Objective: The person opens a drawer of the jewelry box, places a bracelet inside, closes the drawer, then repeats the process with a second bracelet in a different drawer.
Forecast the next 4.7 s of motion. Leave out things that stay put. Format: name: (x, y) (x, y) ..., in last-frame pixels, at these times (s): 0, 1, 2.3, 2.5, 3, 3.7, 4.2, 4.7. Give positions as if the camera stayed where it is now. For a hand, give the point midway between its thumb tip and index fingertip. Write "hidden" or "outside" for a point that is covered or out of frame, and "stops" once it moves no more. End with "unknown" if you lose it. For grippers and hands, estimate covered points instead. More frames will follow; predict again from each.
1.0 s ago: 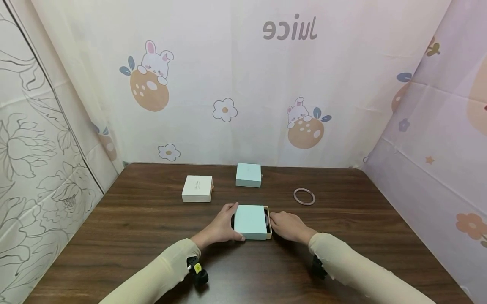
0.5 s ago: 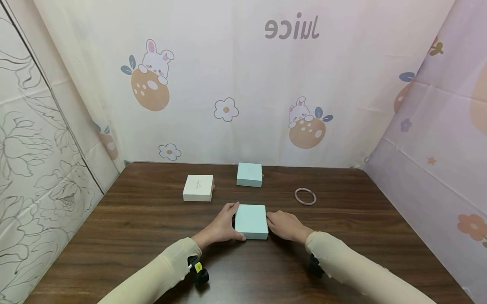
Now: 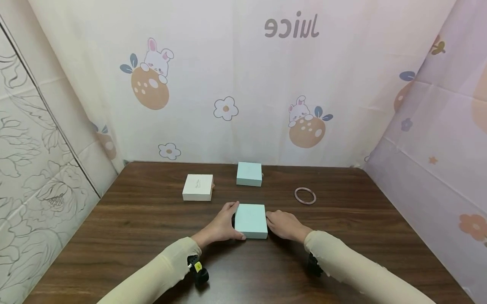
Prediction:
mint green jewelry box: (251, 220) (251, 222) (255, 215) (257, 210) (266, 193) (279, 176) (284, 168) (284, 170)
left hand: (250, 219) (246, 222) (250, 214) (253, 209) (262, 194) (276, 178) (282, 171) (282, 173)
right hand: (274, 224) (276, 219) (275, 215) (277, 210) (283, 191) (295, 174) (300, 167) (300, 170)

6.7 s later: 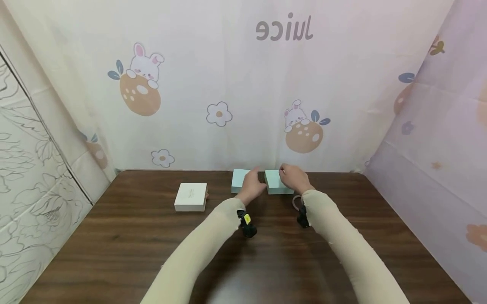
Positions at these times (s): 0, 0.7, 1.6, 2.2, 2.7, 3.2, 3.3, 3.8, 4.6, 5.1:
white jewelry box: (191, 197) (191, 197) (191, 197) (192, 197) (193, 197) (196, 197) (197, 197) (207, 200) (228, 210) (238, 218)
left hand: (270, 176) (225, 173) (189, 191) (192, 197) (193, 197) (197, 198) (198, 198) (206, 200) (227, 211) (238, 220)
right hand: (288, 172) (257, 178) (224, 191) (216, 200) (215, 199) (219, 200) (220, 200) (229, 202) (252, 212) (261, 220)

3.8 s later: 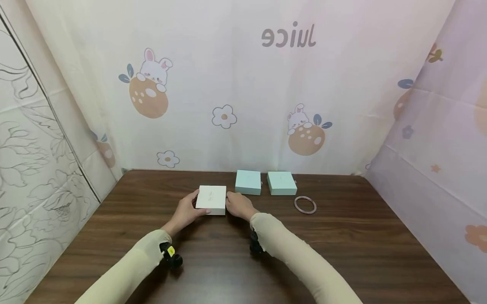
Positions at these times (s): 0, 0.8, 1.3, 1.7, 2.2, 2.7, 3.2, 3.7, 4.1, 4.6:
white jewelry box: (212, 200) (233, 209) (242, 218) (247, 223) stops
left hand: (211, 200) (232, 210) (242, 220) (245, 224) stops
right hand: (233, 202) (255, 212) (264, 220) (268, 225) (268, 228) (269, 228) (270, 229) (271, 228) stops

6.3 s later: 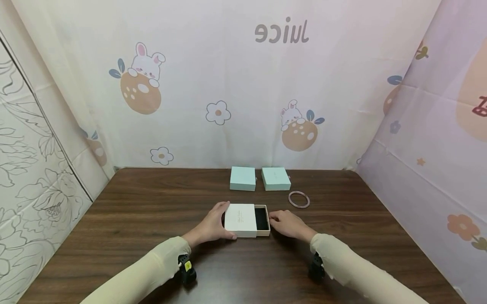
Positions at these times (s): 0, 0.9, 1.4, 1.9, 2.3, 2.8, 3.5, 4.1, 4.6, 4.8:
right hand: (278, 224) (283, 224) (285, 225) (286, 225) (287, 225) (289, 225) (290, 225) (301, 215) (309, 199) (312, 193)

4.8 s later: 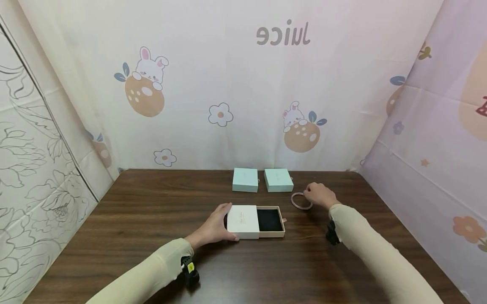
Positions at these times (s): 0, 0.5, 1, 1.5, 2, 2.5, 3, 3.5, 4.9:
pale pink bangle bracelet: (301, 201) (301, 201) (301, 200) (301, 199) (296, 201) (288, 203) (283, 208) (275, 214) (267, 218)
right hand: (314, 195) (318, 194) (318, 199) (317, 201) (312, 202) (305, 202) (299, 206) (291, 211) (285, 214)

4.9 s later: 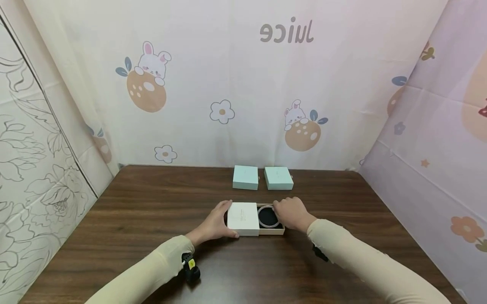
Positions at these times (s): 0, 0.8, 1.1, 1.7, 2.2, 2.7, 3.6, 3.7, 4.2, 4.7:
right hand: (285, 212) (287, 213) (286, 212) (291, 217) (288, 220) (288, 221) (283, 221) (282, 221) (278, 220) (276, 221)

